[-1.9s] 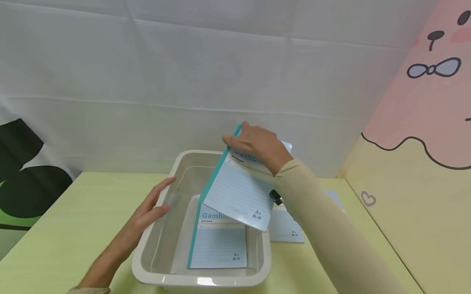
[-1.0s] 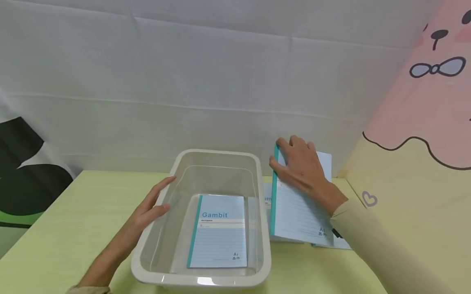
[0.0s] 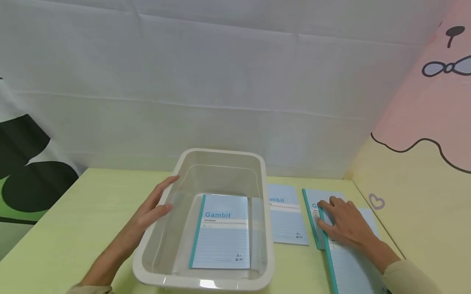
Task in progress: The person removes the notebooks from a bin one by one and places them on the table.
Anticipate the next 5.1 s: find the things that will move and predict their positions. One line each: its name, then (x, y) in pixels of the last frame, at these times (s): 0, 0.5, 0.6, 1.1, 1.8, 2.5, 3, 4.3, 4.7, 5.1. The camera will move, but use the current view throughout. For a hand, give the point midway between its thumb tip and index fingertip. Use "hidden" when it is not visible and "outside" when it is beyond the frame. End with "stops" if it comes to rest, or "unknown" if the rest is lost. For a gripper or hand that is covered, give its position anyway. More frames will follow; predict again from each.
light blue Gambit notebook: (355, 254) (351, 264) (351, 265) (348, 264) stops
right hand: (310, 211) (307, 225) (307, 225) (307, 227) (305, 228) (310, 210) (296, 183) (240, 161) (226, 156) (213, 149)

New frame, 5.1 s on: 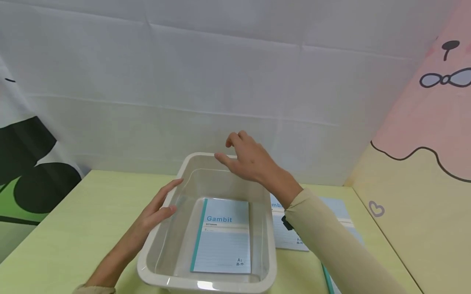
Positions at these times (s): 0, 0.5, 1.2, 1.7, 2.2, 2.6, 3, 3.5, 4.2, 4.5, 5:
light blue Gambit notebook: (223, 234) (223, 234) (223, 234) (223, 234) (223, 234) (223, 234) (222, 232) (224, 230) (221, 220) (220, 213) (221, 201)
right hand: (216, 152) (202, 142) (195, 162) (194, 190) (196, 198) (197, 207) (199, 210) (199, 201) (195, 191) (194, 182) (196, 168)

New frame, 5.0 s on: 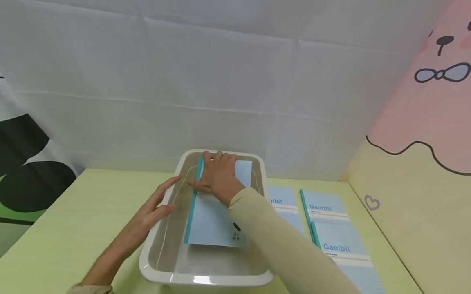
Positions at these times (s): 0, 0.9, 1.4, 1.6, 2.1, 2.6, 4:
light blue Gambit notebook: (220, 202) (227, 186) (241, 182) (245, 183) (273, 193) (299, 204) (290, 258)
right hand: (193, 168) (207, 142) (219, 134) (227, 136) (244, 149) (267, 159) (254, 216)

